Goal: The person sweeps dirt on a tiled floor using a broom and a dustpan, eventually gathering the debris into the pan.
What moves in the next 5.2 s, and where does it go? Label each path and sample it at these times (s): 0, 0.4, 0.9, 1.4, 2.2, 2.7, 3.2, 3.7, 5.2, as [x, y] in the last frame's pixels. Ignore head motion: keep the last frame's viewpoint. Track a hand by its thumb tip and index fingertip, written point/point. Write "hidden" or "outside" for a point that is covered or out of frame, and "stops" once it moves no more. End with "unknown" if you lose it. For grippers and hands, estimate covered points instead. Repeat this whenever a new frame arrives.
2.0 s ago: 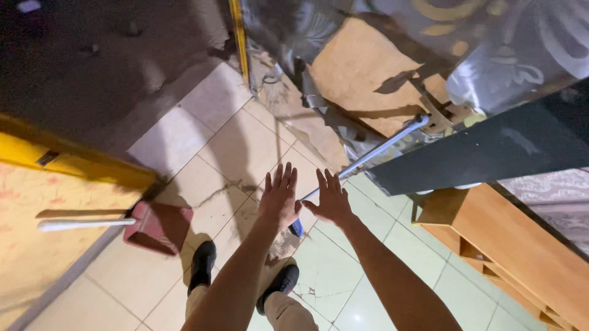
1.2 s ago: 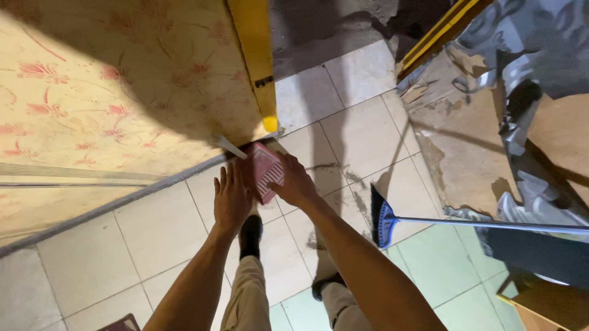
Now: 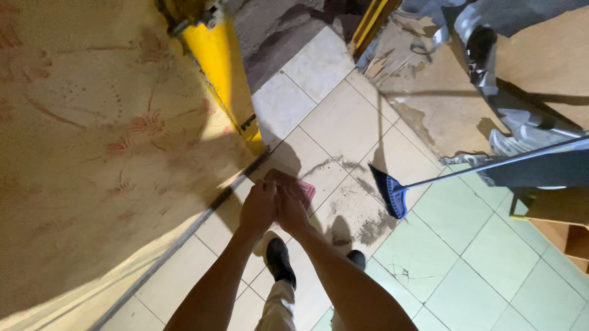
pink dustpan with long white handle: [299, 191] [342, 196] [358, 168] [344, 119] [314, 98] [315, 97] [310, 92] stops
blue broom with long handle: [465, 172] [465, 172] [465, 172] [465, 172] [465, 172] [465, 172] [465, 172] [465, 172] [420, 208]
left hand: [272, 196]/[273, 184] [338, 199]/[340, 180] [328, 182]/[326, 142] [320, 94]/[319, 50] [286, 26]/outside [283, 35]/[283, 1] [373, 76]/[384, 43] [525, 135]/[560, 104] [453, 245]/[472, 206]
right hand: [274, 202]/[277, 181] [323, 200]/[336, 181] [361, 178]/[362, 162] [344, 83]/[348, 67] [294, 18]/[301, 9] [295, 19]/[307, 5] [395, 86]/[408, 64] [579, 153]/[584, 148] [506, 232]/[496, 229]

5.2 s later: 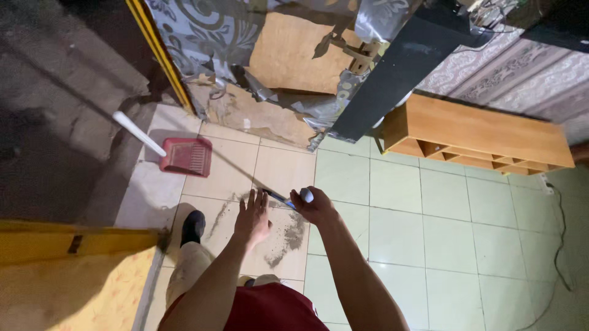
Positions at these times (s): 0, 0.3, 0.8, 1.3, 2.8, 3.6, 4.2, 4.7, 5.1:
blue broom with long handle: [288, 202] [290, 220] [248, 268] [186, 305] [255, 302] [222, 328] outside [233, 329] [210, 329]
left hand: [269, 221]/[263, 190] [252, 259]/[242, 228] [196, 315]/[176, 289] outside outside outside outside outside outside
right hand: [308, 189]/[302, 191] [296, 231]/[297, 233] [265, 312]/[270, 316] [207, 326]/[213, 323] [282, 319]/[281, 314] outside outside outside/[263, 330] outside

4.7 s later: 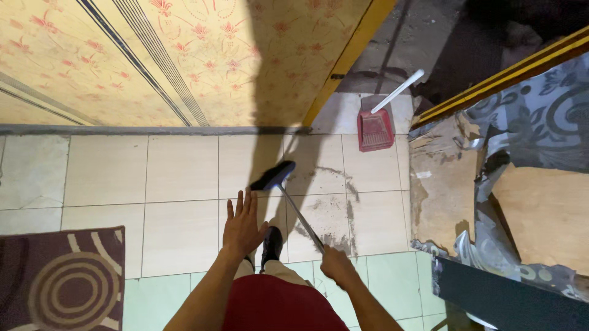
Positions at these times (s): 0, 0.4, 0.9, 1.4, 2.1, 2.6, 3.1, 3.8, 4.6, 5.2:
blue broom with long handle: [301, 217] [302, 197] [306, 190] [322, 177] [333, 200] [339, 158] [340, 210] [311, 197] [250, 201] [346, 219]
left hand: [267, 226]/[253, 193] [271, 212]/[258, 181] [282, 199]/[269, 168] [302, 188]/[294, 157] [315, 174]/[315, 142] [318, 181]/[316, 149] [315, 206]/[309, 174] [284, 218]/[270, 192] [272, 231]/[256, 204] [290, 232]/[277, 203]
right hand: [328, 259]/[327, 247] [330, 238]/[328, 234] [326, 227]/[326, 224] [344, 212]/[340, 211] [352, 235]/[349, 233] [349, 190]/[348, 190] [361, 249]/[359, 247] [339, 239]/[335, 231] [299, 228]/[301, 231] [391, 244]/[398, 253]

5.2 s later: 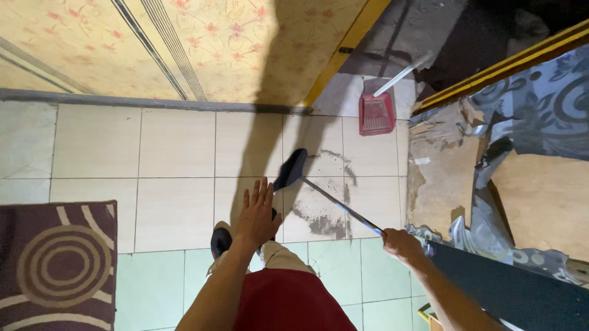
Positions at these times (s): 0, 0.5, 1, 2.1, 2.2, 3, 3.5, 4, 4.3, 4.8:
blue broom with long handle: [339, 204] [305, 196] [336, 207] [361, 209] [368, 211] [333, 191] [385, 214] [374, 144] [380, 167] [396, 163]
left hand: [280, 214]/[269, 183] [289, 214]/[279, 182] [293, 219]/[284, 188] [308, 220]/[301, 188] [311, 219]/[305, 187] [314, 206]/[310, 173] [339, 197]/[341, 165] [366, 155]/[372, 125] [379, 139]/[388, 112] [397, 123]/[410, 101]
right hand: [383, 233]/[389, 242] [349, 227]/[350, 230] [382, 240]/[387, 249] [402, 243]/[407, 254] [411, 246]/[418, 257] [368, 224]/[371, 232] [414, 260]/[417, 272] [379, 179]/[382, 184] [380, 208]/[380, 216] [392, 203]/[389, 212]

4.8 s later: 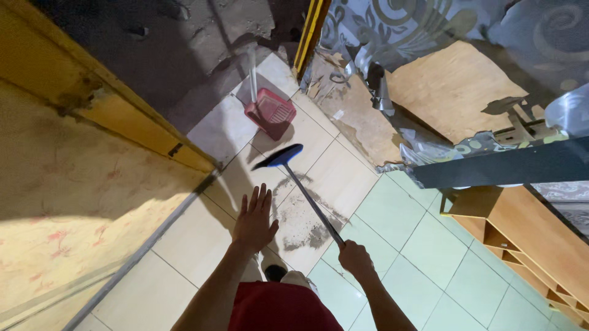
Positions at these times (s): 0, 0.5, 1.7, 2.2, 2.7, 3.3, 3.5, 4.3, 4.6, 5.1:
blue broom with long handle: [313, 204] [313, 224] [312, 241] [342, 236] [314, 254] [355, 258] [350, 249] [382, 273] [362, 244] [386, 277]
left hand: [277, 221]/[268, 190] [276, 217]/[275, 184] [290, 231]/[300, 199] [291, 249]/[304, 219] [284, 266]/[299, 234] [303, 247]/[319, 219] [312, 234]/[330, 208] [352, 228]/[375, 209] [355, 225]/[379, 208] [368, 238]/[394, 223]
right hand: [341, 245]/[347, 249] [332, 275]/[336, 281] [303, 294]/[303, 294] [322, 277]/[324, 278] [292, 303]/[296, 296] [334, 284]/[331, 287] [324, 284]/[322, 284] [353, 290]/[350, 291] [328, 261]/[327, 263] [349, 291]/[347, 290]

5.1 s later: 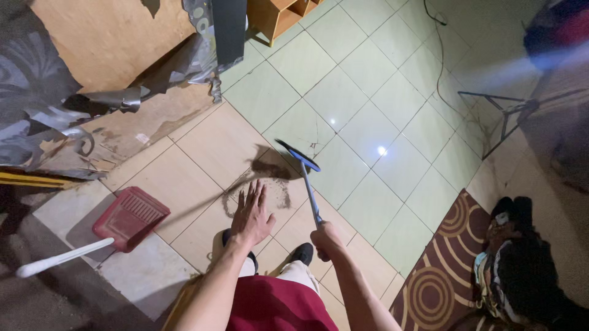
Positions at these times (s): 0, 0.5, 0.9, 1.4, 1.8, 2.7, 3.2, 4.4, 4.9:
blue broom with long handle: [310, 193] [290, 202] [242, 191] [294, 174] [259, 191] [292, 196] [266, 188] [221, 187] [252, 186]
left hand: [272, 215]/[261, 184] [264, 221]/[254, 190] [244, 221]/[232, 193] [235, 217]/[220, 188] [232, 224]/[216, 195] [237, 222]/[221, 192] [246, 211]/[231, 180] [195, 195]/[198, 161] [191, 194]/[192, 160]
right hand: [318, 235]/[317, 234] [289, 236]/[289, 240] [245, 229]/[248, 233] [307, 208]/[308, 211] [267, 229]/[267, 226] [294, 229]/[295, 231] [284, 229]/[281, 224] [204, 223]/[203, 228] [251, 235]/[250, 233]

